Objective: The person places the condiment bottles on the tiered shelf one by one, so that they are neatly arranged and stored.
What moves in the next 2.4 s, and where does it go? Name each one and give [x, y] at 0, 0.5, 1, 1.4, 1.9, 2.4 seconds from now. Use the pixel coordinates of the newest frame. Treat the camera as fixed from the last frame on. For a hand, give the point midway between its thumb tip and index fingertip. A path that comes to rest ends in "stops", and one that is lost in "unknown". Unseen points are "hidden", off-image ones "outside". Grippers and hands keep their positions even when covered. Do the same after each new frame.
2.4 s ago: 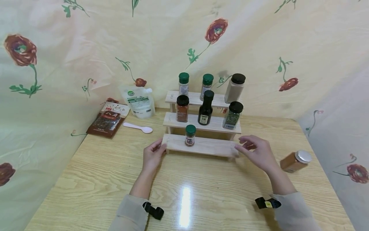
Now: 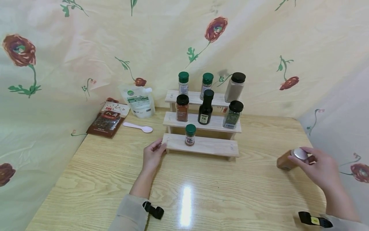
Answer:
square jar of brown spice with silver lid: [292, 159] [281, 157] [267, 150] [256, 147] [242, 145] [229, 143]
right hand: [301, 154] [290, 152] [276, 147] [264, 144] [250, 142] [235, 139]

